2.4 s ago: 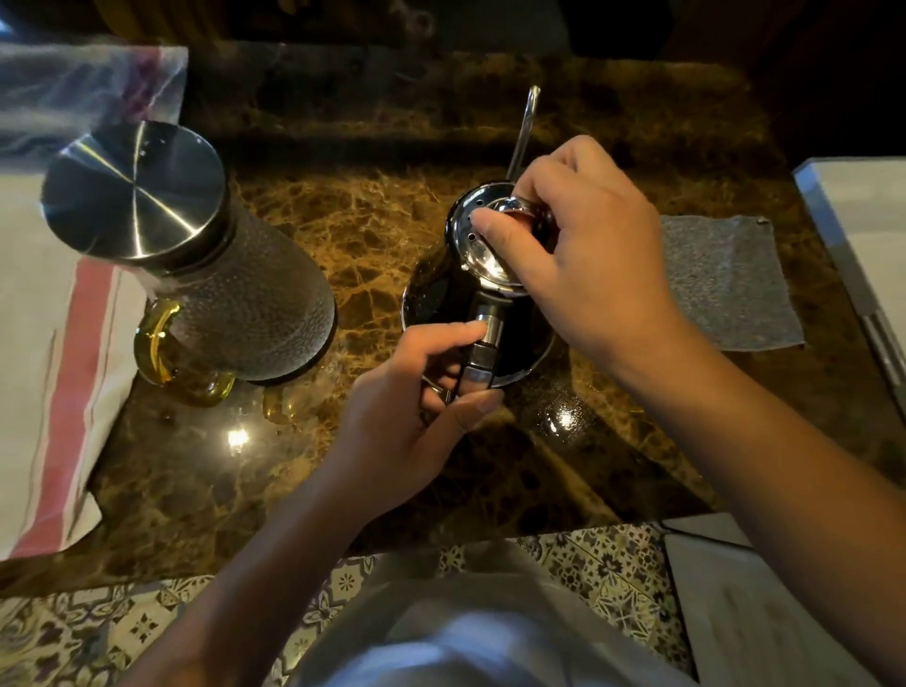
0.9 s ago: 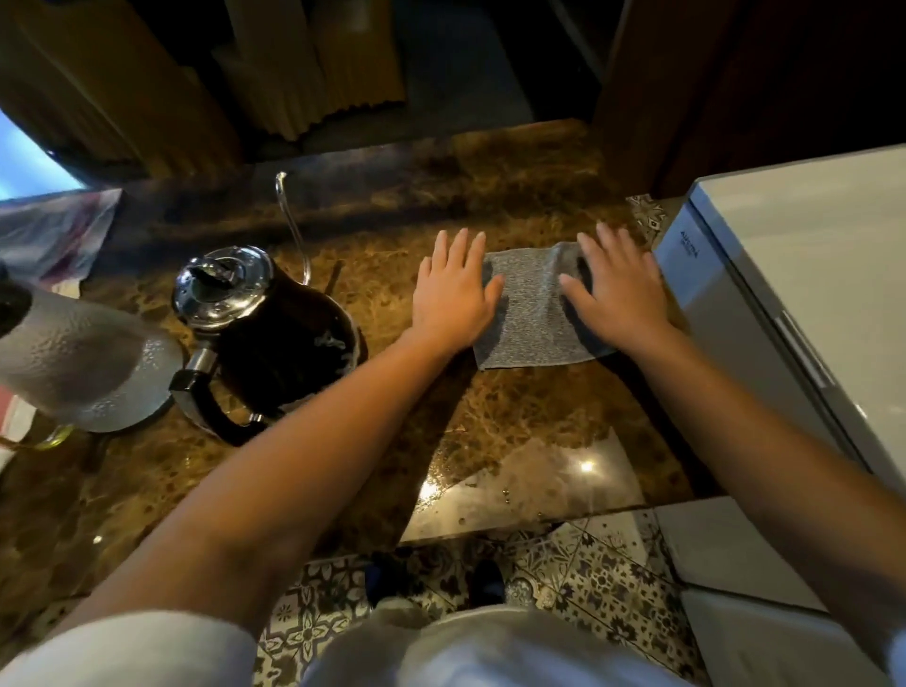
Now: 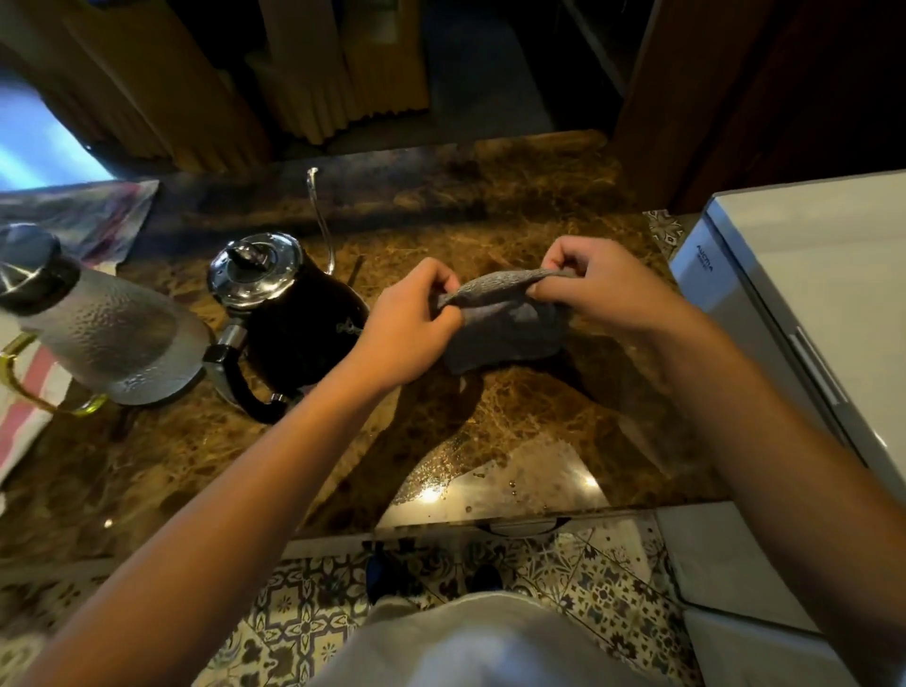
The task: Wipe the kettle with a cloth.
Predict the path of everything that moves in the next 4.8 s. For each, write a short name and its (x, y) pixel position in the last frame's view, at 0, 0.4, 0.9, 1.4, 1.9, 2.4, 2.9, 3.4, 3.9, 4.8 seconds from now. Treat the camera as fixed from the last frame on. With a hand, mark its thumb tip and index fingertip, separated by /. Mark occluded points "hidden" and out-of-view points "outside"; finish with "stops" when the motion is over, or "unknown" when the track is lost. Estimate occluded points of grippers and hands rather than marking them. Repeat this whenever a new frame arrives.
small gray cloth: (504, 314) (416, 449) (220, 528) (209, 507) (406, 341) (372, 276) (349, 310) (326, 273) (334, 316) (329, 309)
left hand: (457, 307)/(461, 290) (389, 378)/(399, 382) (260, 458)/(290, 440) (231, 405)/(246, 398) (228, 344)/(207, 298) (282, 266)/(287, 221) (251, 290)/(302, 249) (249, 300)/(277, 218) (252, 301)/(284, 242) (248, 292)/(270, 223)
right hand: (528, 286)/(544, 286) (406, 380)/(389, 368) (243, 517)/(277, 437) (255, 472)/(278, 429) (435, 293)/(418, 292) (413, 238)/(363, 251) (348, 308)/(338, 282) (323, 280)/(320, 265) (297, 360)/(338, 320) (277, 350)/(311, 323)

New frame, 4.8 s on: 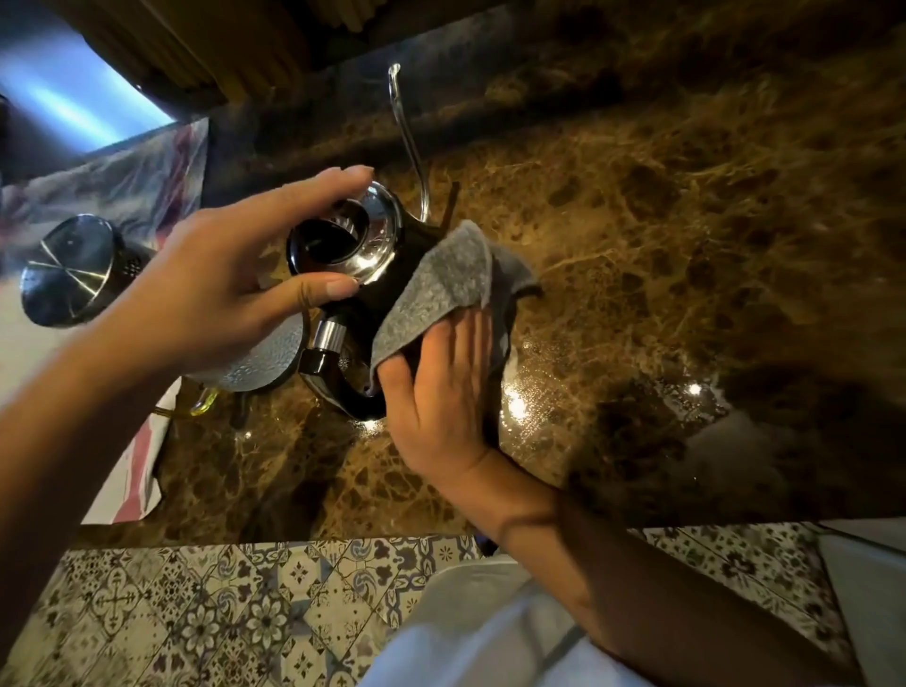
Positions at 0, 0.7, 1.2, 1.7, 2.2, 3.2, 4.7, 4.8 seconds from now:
small gray cloth: (450, 288) (470, 313) (476, 280) (469, 278) (438, 226) (463, 213) (432, 213) (451, 220)
left hand: (348, 284)/(357, 174) (345, 279)/(354, 172) (351, 269)/(353, 169) (345, 270)/(353, 192) (347, 270)/(358, 193) (344, 266)/(346, 180) (339, 265)/(342, 166) (338, 265)/(344, 167)
right hand: (389, 343)/(422, 300) (397, 356)/(454, 321) (431, 369)/(479, 280) (420, 367)/(466, 280) (425, 220)/(421, 225) (485, 157)/(467, 187) (437, 214)/(421, 218) (452, 232)/(435, 221)

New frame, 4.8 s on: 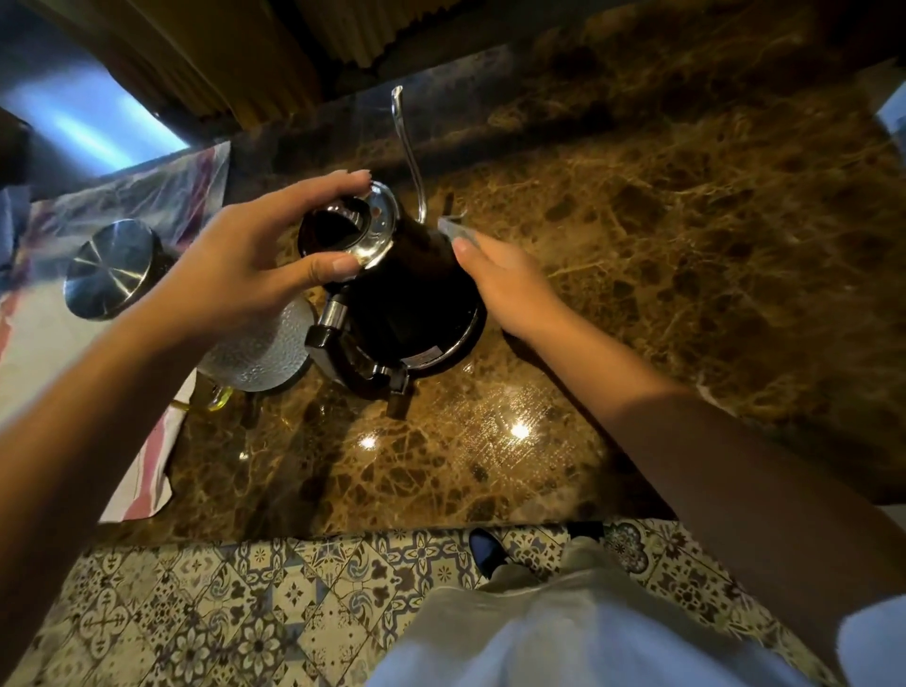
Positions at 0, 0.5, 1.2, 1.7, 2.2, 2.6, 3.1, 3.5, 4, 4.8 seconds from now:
black gooseneck kettle with chrome lid: (394, 286) (396, 283) (391, 291) (383, 292) (384, 288) (386, 288) (386, 288) (384, 284) (374, 288) (381, 285)
small gray cloth: (454, 231) (493, 287) (462, 357) (483, 338) (479, 303) (443, 367) (448, 194) (424, 217) (370, 194) (429, 346)
left hand: (355, 264)/(361, 180) (355, 267)/(358, 180) (352, 266)/(361, 181) (346, 263)/(359, 177) (347, 258)/(359, 175) (342, 261)/(360, 178) (376, 276)/(319, 171) (359, 291)/(328, 195) (372, 258)/(352, 172) (351, 259)/(344, 174)
right hand: (455, 241)/(440, 232) (507, 284)/(497, 258) (401, 406)/(448, 346) (487, 346)/(483, 319) (484, 308)/(480, 305) (453, 367)/(447, 363) (462, 170)/(447, 158) (443, 241)/(422, 221) (399, 221)/(391, 186) (422, 346)/(418, 336)

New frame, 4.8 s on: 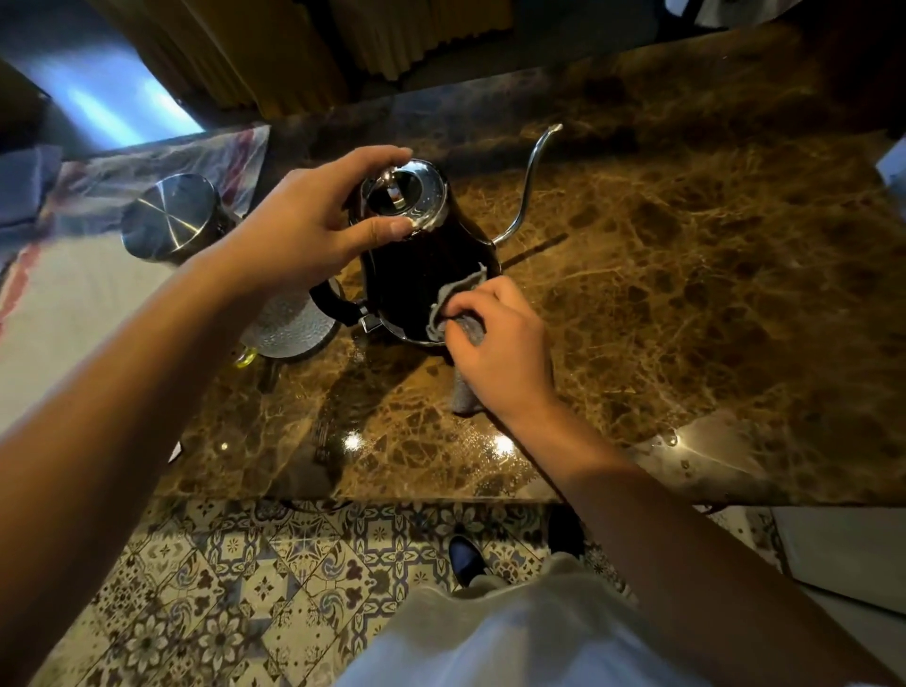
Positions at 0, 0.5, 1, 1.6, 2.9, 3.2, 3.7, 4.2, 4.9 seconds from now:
black gooseneck kettle with chrome lid: (426, 258) (433, 263) (439, 254) (446, 251) (445, 274) (445, 270) (440, 271) stops
small gray cloth: (459, 323) (542, 272) (553, 336) (533, 323) (491, 206) (479, 206) (498, 292) (514, 263) (516, 292)
left hand: (405, 227)/(405, 153) (453, 212)/(409, 145) (406, 235)/(401, 145) (455, 220)/(433, 123) (436, 251)/(448, 188) (437, 249)/(446, 190) (434, 251)/(445, 190) stops
right hand: (452, 323)/(449, 313) (545, 221)/(562, 187) (541, 307)/(527, 281) (530, 299)/(529, 284) (496, 199)/(478, 201) (464, 177)/(440, 212) (477, 315)/(488, 286) (505, 274)/(503, 264) (496, 312)/(504, 265)

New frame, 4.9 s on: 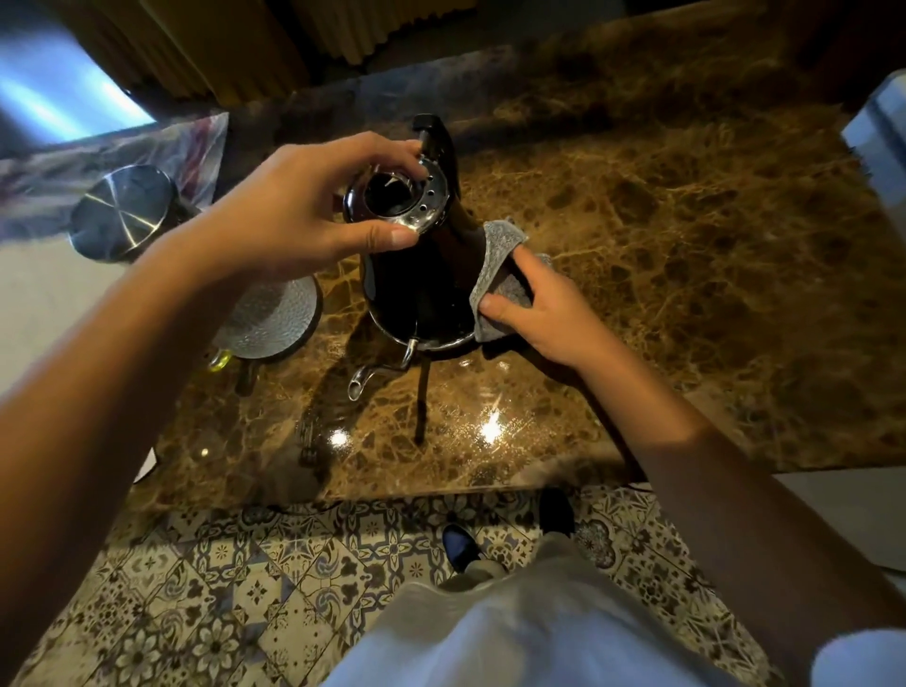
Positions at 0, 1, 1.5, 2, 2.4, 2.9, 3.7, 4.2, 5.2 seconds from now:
black gooseneck kettle with chrome lid: (419, 262) (425, 251) stops
small gray cloth: (500, 276) (525, 271) (473, 335) (517, 250) (525, 326) (542, 260) (501, 333) (545, 258) (458, 275)
left hand: (410, 236)/(422, 169) (456, 192)/(426, 122) (452, 188)/(413, 123) (445, 196)/(425, 132) (443, 200)/(425, 141) (438, 207)/(424, 147) (448, 193)/(426, 136) (442, 198)/(425, 143) (430, 214)/(424, 159)
right hand: (480, 298)/(486, 249) (504, 305)/(498, 306) (465, 339)/(481, 332) (511, 260)/(507, 240) (452, 349)/(460, 342) (530, 258)/(552, 255) (458, 373)/(457, 360) (521, 293)/(513, 277) (418, 345)/(419, 291)

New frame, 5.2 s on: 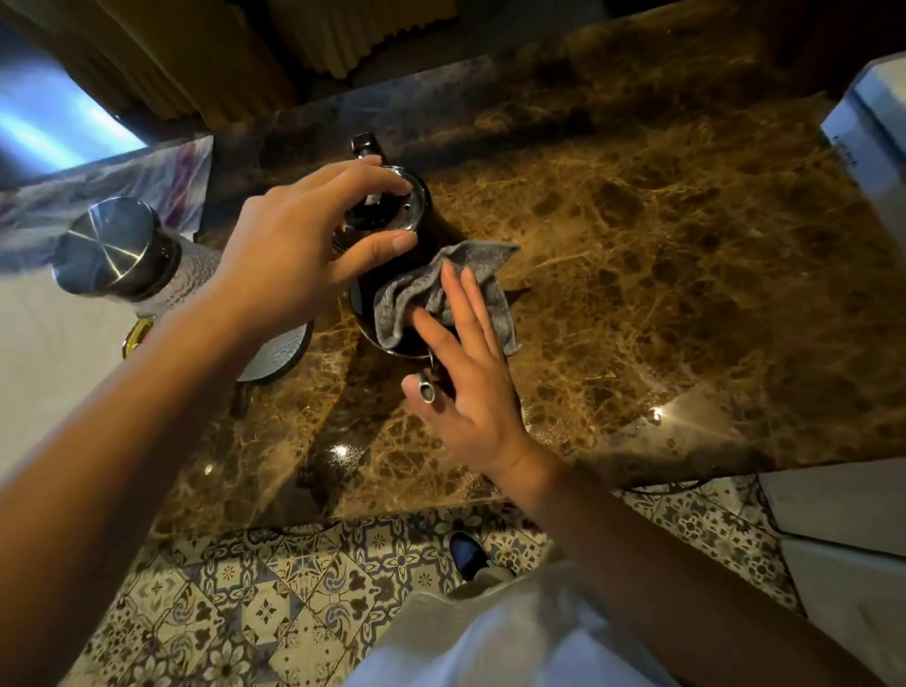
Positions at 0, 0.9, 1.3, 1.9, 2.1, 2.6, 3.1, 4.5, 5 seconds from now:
black gooseneck kettle with chrome lid: (408, 266) (409, 291) (399, 291) (402, 297) (399, 297) (399, 302) (389, 304) (392, 301) (395, 307)
small gray cloth: (442, 290) (460, 219) (453, 297) (463, 378) (452, 334) (493, 268) (361, 182) (413, 181) (367, 261)
left hand: (409, 233)/(402, 178) (390, 268)/(405, 206) (387, 265)/(403, 205) (384, 271)/(402, 205) (385, 272)/(403, 203) (392, 279)/(360, 144) (391, 307)/(347, 212) (396, 337)/(352, 248) (396, 332)/(367, 264)
right hand: (405, 364)/(405, 307) (471, 239)/(452, 255) (457, 314)/(453, 294) (473, 368)/(464, 364) (457, 339)/(452, 327) (498, 259)/(492, 226) (410, 189)/(381, 183) (410, 166)/(431, 180) (316, 235)/(309, 225)

